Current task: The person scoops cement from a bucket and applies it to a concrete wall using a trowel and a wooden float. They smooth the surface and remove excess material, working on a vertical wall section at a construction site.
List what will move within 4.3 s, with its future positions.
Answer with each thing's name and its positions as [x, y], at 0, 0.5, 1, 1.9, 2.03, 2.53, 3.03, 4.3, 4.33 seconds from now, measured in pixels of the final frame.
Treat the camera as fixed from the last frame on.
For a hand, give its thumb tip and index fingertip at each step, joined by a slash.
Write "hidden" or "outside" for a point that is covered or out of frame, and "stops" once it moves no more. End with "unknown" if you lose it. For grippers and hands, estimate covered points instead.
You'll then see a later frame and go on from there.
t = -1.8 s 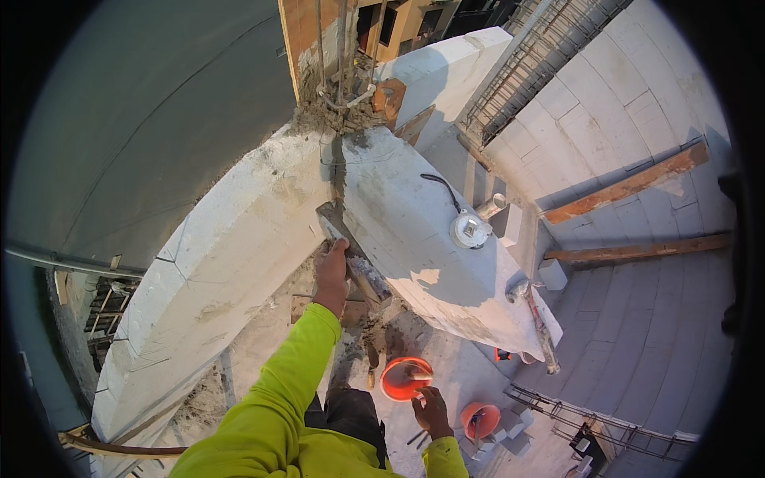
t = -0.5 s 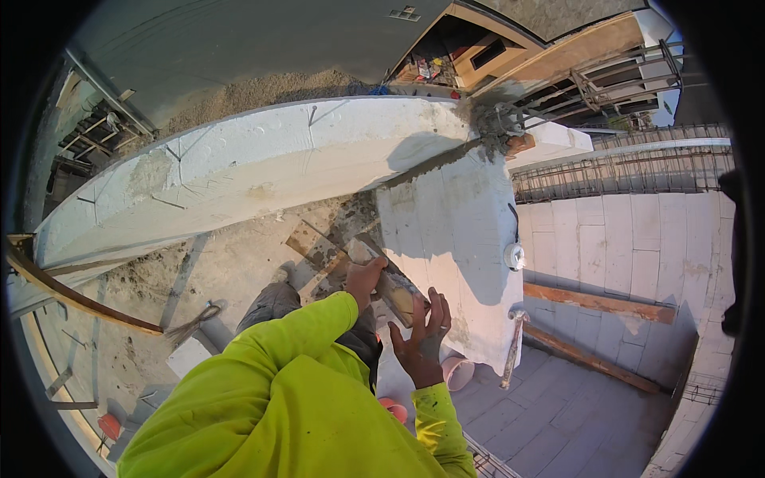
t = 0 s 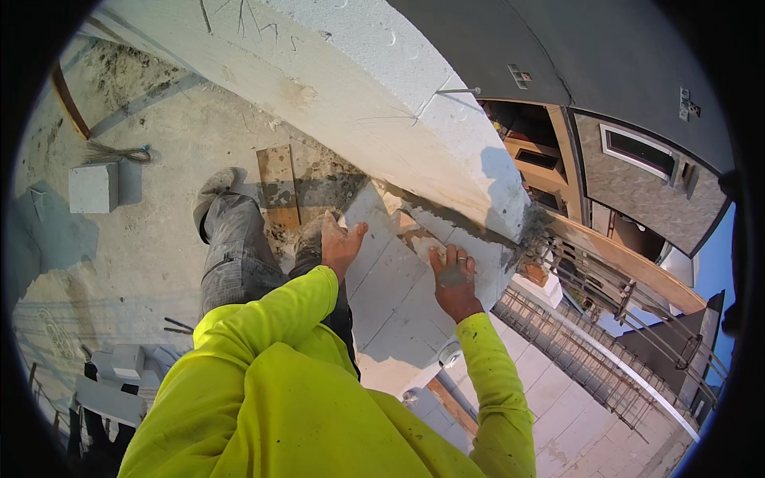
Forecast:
short cement-stained wooden float: [423, 244] [454, 222] [405, 197] [456, 225] [456, 224] [423, 206] [399, 194] [469, 166] [471, 162]
left hand: [359, 227]/[330, 223] [250, 260]/[234, 253] [258, 274]/[236, 261] [256, 270]/[241, 257] [258, 271]/[243, 258] [250, 277]/[236, 265] [251, 284]/[236, 272] [202, 214]/[184, 171] [210, 214]/[191, 169]
right hand: [441, 276]/[434, 252] [472, 241]/[464, 226] [420, 211]/[417, 198] [479, 245]/[468, 224] [481, 247]/[471, 226] [445, 223]/[436, 209] [413, 208]/[407, 197] [488, 215]/[499, 185] [492, 203]/[500, 173]

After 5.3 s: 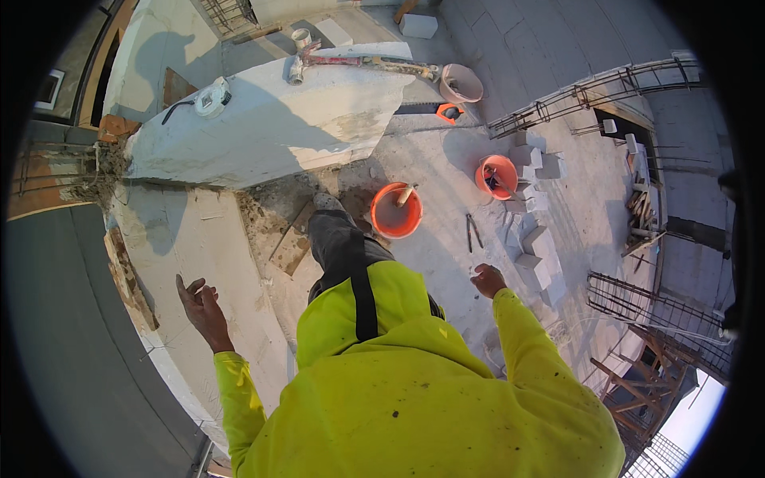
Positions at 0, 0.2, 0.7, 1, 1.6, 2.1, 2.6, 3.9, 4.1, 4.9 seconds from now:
long brown wooden beam: [117, 127] [117, 127] [117, 127] [117, 127] [117, 127] [117, 127] [117, 127] [136, 117] [139, 96] [183, 66]
left hand: [203, 288]/[179, 274] [226, 235]/[200, 210] [312, 150]/[301, 126] [328, 120]/[305, 109] [314, 74]/[286, 71] [260, 108]/[228, 131] outside/[298, 6] [198, 58]/[188, 77] [188, 63]/[177, 94] [193, 26]/[176, 45]
right hand: [471, 280]/[476, 272] [470, 315]/[474, 309] [505, 275]/[509, 263] [568, 242]/[569, 231] [534, 128]/[531, 112] [478, 48]/[468, 36] outside [127, 120]/[110, 129] [146, 91]/[126, 99] [194, 20]/[174, 29]

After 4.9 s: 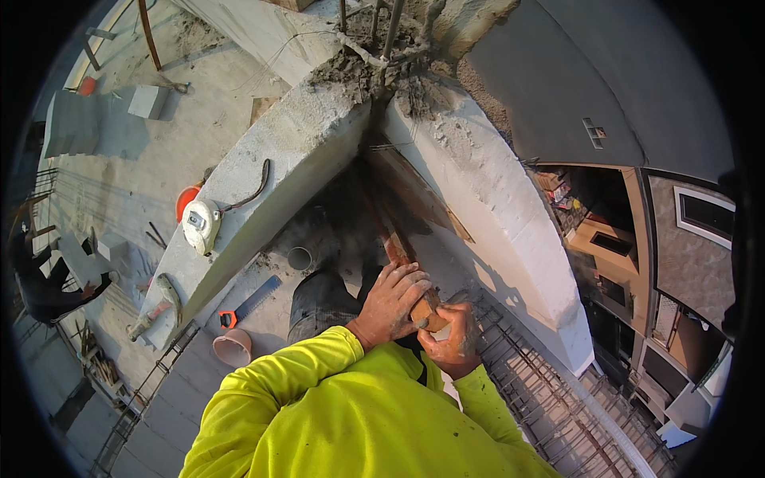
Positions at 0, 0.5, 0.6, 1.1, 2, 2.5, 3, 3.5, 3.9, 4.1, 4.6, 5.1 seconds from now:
long brown wooden beam: [398, 253] [390, 267] [370, 269] [386, 274] [394, 282] [380, 282] [400, 265] [394, 267] [370, 280] [360, 267] [356, 280] [418, 331]
left hand: [423, 317]/[429, 283] [405, 338]/[419, 321] [369, 322]/[384, 298] [402, 288]/[405, 289] [411, 316]/[413, 315] [393, 295]/[394, 299] [433, 323]/[410, 316] [410, 304]/[409, 303] [383, 288]/[375, 293] [373, 282]/[363, 283] [369, 309]/[352, 297] [433, 334]/[424, 333]
right hand: [423, 327]/[441, 309] [408, 357]/[424, 345] [376, 344]/[387, 326] [387, 358]/[397, 327] [404, 360]/[413, 343] [394, 345]/[386, 340] [426, 361]/[433, 347] [418, 371]/[422, 359] [375, 362]/[371, 363] [355, 354]/[348, 353] [348, 368]/[341, 365] [442, 397]/[427, 399]

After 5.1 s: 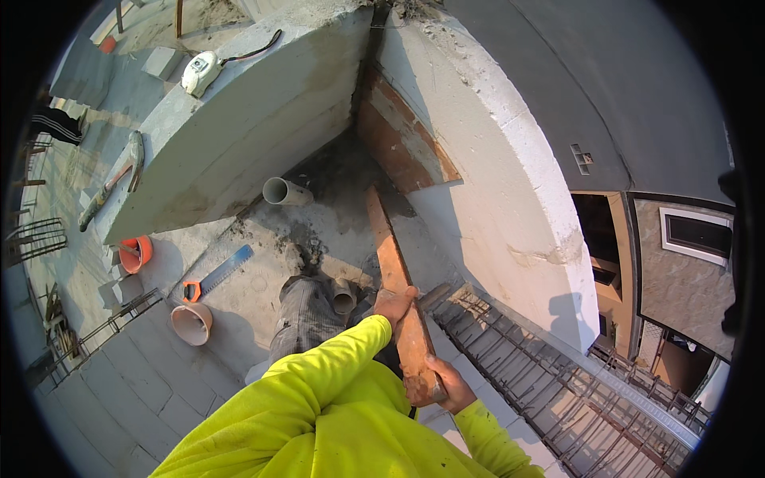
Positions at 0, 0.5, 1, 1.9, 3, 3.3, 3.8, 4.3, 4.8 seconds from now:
long brown wooden beam: [397, 284] [321, 291] [326, 296] [113, 339] [212, 24] [233, 27] outside stops
red-handled claw hammer: [112, 184] [112, 184] [112, 184] [112, 184] [112, 184] [112, 184] [112, 184] [120, 179] [216, 262]
left hand: [415, 288]/[403, 294] [316, 269]/[334, 277] [305, 268]/[326, 270] [89, 333]/[96, 312] [192, 369]/[199, 377] [171, 358]/[173, 362] [155, 308]/[158, 306] [108, 216]/[101, 193] [173, 280]/[182, 274]
right hand: [428, 355]/[407, 362] [440, 196]/[456, 174] [369, 262]/[358, 219] [108, 402]/[61, 388] outside outside outside [156, 272]/[160, 254] [187, 277]/[194, 252]

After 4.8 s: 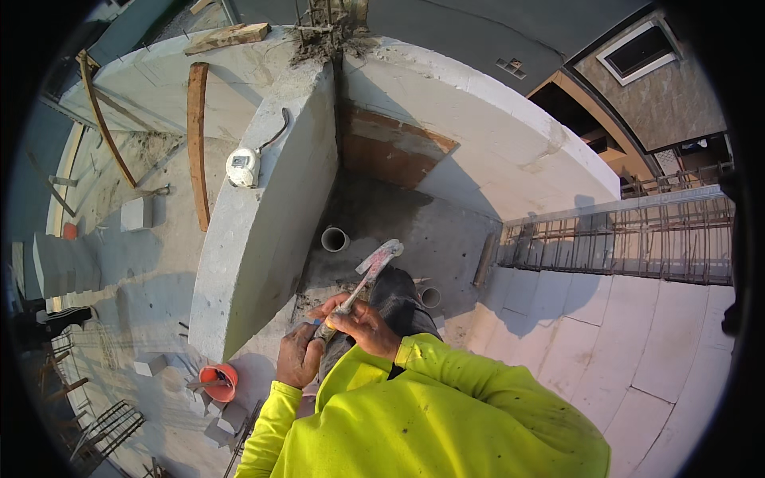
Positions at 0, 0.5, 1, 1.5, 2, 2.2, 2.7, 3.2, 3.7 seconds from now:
red-handled claw hammer: [356, 293] [412, 180] [399, 171] [407, 167] [408, 165] [406, 167] [411, 178] [427, 184] [417, 198]
left hand: [318, 341]/[319, 335] [341, 276]/[339, 264] [359, 203]/[357, 198] [385, 130]/[386, 136] [392, 125]/[392, 130] [391, 127]/[391, 129] [387, 128]/[387, 130] [392, 130]/[392, 130] [396, 133]/[395, 139]
right hand: [334, 325]/[325, 306] [403, 173]/[406, 177] [389, 163]/[391, 167] [387, 163]/[389, 165] [386, 161]/[388, 163] [387, 166]/[390, 167] [404, 171]/[408, 174] [419, 178]/[423, 178] [408, 195]/[411, 195]

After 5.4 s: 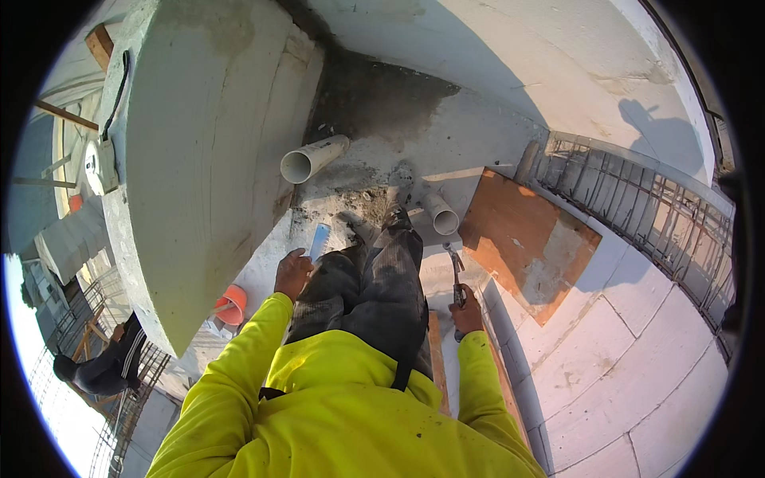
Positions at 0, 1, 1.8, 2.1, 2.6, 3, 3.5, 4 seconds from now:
red-handled claw hammer: [459, 290] [149, 313] [151, 306] [151, 306] [151, 306] [151, 306] hidden hidden
left hand: [313, 265]/[316, 257] [241, 364]/[233, 352] [345, 363]/[347, 358] [337, 347]/[335, 339] [221, 290]/[208, 265] [251, 262]/[246, 236] [303, 258]/[298, 241] [305, 237]/[291, 219]
right hand: [453, 307]/[461, 288] [167, 293]/[141, 305] unknown

